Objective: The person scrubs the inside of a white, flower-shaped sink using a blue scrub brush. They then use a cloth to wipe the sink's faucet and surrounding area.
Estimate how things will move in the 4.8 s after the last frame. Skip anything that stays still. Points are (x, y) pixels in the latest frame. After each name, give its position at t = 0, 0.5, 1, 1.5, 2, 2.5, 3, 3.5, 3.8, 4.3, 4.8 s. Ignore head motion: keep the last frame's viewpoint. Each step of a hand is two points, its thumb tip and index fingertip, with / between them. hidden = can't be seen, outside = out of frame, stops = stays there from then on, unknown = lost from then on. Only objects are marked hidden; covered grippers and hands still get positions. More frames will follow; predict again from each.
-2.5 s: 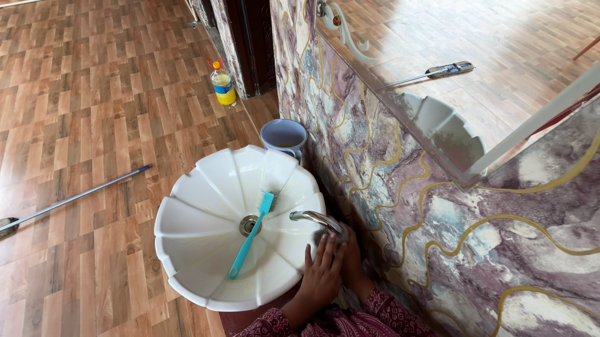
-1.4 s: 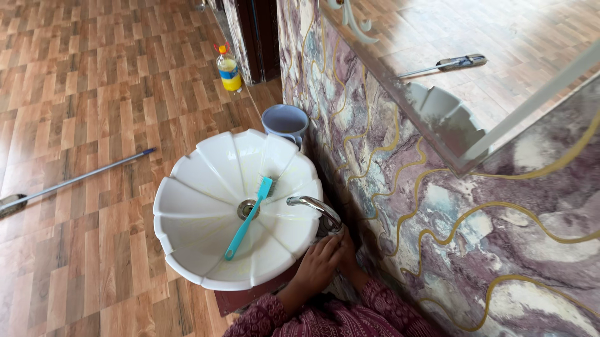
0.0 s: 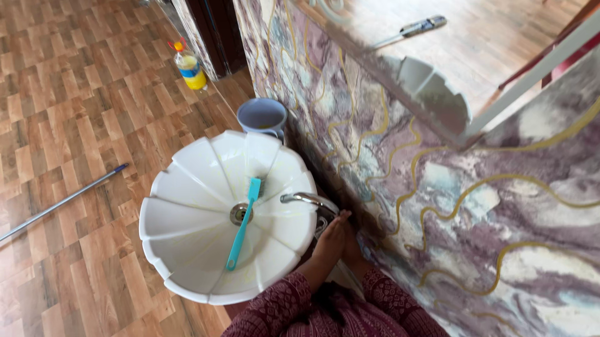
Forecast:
grey striped cloth: hidden (317, 266) (300, 282) (274, 304) (269, 307) (275, 295) (261, 304) (283, 284) (296, 273) (317, 255) (326, 256)
left hand: (339, 240)/(343, 220) (294, 302)/(302, 284) (298, 299)/(294, 283) (290, 295)/(269, 283) (276, 299)/(263, 292) (282, 290)/(274, 284) (277, 298)/(271, 286) (303, 276)/(299, 261) (293, 288)/(290, 275) (312, 286)/(297, 260) (334, 294)/(322, 265)
right hand: (333, 227)/(338, 212) (306, 288)/(305, 269) (303, 274)/(301, 262) (290, 282)/(288, 268) (278, 295)/(275, 281) (286, 283)/(284, 270) (284, 285)/(287, 272) (291, 253)/(293, 240) (284, 251)/(286, 239) (313, 278)/(305, 256) (346, 266)/(333, 253)

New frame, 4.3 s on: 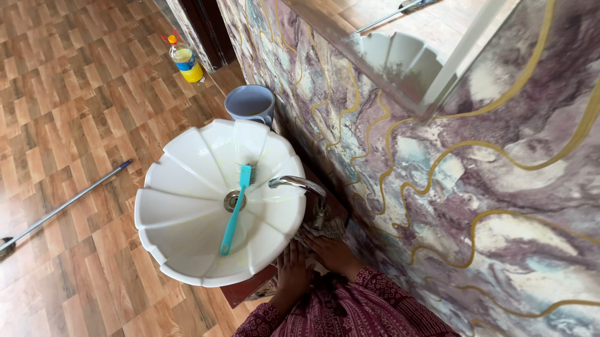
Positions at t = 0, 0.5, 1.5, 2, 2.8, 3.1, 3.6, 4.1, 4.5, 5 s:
grey striped cloth: (317, 234) (327, 235) (325, 220) (325, 218) (321, 236) (322, 243) (295, 257) (296, 253) (298, 257) (301, 261)
left hand: (313, 264)/(298, 240) (334, 271)/(322, 244) (363, 232)/(348, 209) (350, 254)/(345, 232) (311, 249)/(300, 231) (305, 260)/(305, 245) (277, 281)/(278, 271) (295, 270)/(282, 252) (306, 257)/(298, 238) (303, 256)/(300, 240)
right hand: (313, 256)/(305, 235) (346, 244)/(334, 233) (310, 188)/(301, 171) (336, 212)/(330, 193) (323, 242)/(332, 228) (327, 250)/(336, 239) (309, 251)/(305, 239) (296, 273)/(293, 248) (293, 235)/(294, 216) (293, 227)/(294, 210)

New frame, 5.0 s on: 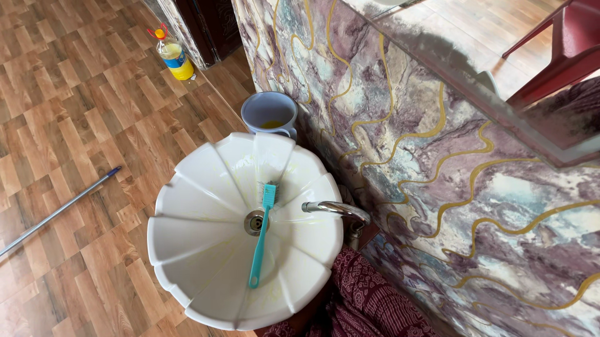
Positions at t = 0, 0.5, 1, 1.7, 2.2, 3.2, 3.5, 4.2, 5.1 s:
grey striped cloth: (319, 279) (321, 282) (337, 240) (313, 279) (323, 254) (321, 267) (298, 306) hidden (284, 311)
left hand: (321, 273)/(316, 257) (317, 291)/(313, 279) (354, 270)/(344, 254) (320, 307)/(304, 291) (327, 281)/(309, 261) (326, 289)/(310, 267) (302, 326)/(284, 302) (312, 295)/(304, 277) outside/(274, 336)
right hand: (307, 242)/(306, 224) (306, 254)/(303, 237) (359, 253)/(353, 247) (331, 302)/(323, 288) (329, 280)/(322, 260) (327, 283)/(316, 257) (307, 317)/(290, 292) (304, 263)/(304, 247) (289, 275)/(297, 256)

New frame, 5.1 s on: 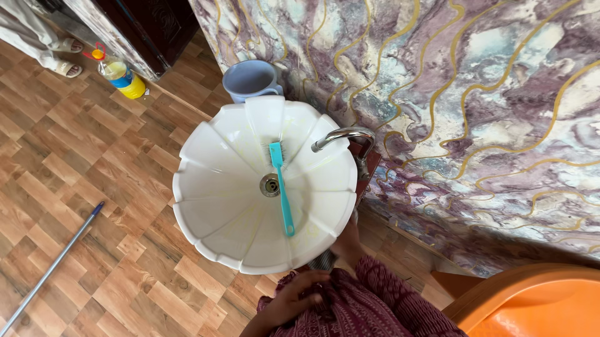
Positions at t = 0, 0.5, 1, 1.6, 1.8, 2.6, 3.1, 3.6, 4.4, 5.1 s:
grey striped cloth: (324, 259) (326, 248) (306, 253) (358, 189) (356, 192) (306, 253) (347, 212) (352, 200) (307, 243) (333, 267)
left hand: (321, 300)/(326, 279) (298, 289)/(310, 288) (322, 284)/(316, 276) (339, 238)/(331, 216) (342, 238)/(333, 217) (303, 282)/(300, 259) (325, 238)/(319, 218) (328, 236)/(320, 215) (309, 272)/(301, 246) (277, 271)/(273, 253)
right hand: (318, 227)/(320, 209) (318, 221)/(319, 201) (305, 275)/(307, 249) (333, 208)/(348, 191) (333, 211)/(346, 194) (308, 271)/(312, 248) (317, 225)/(327, 204) (320, 221)/(326, 198) (304, 266)/(308, 242) (283, 258)/(288, 244)

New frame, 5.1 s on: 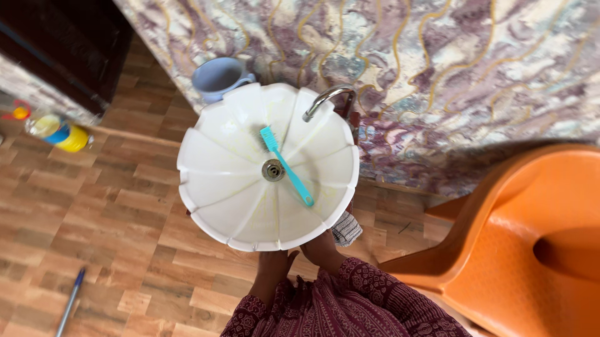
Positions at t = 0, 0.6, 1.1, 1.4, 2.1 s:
grey striped cloth: (345, 228) (340, 224) (324, 231) (334, 229) (336, 235)
left hand: (297, 254)/(287, 240) (307, 257)/(303, 230) (303, 256)/(293, 229) (317, 260)/(313, 225) (293, 252)/(296, 233)
right hand: (299, 238)/(298, 225) (312, 241)/(321, 225) (305, 249)/(310, 225) (319, 252)/(327, 226) (307, 240)/(319, 223)

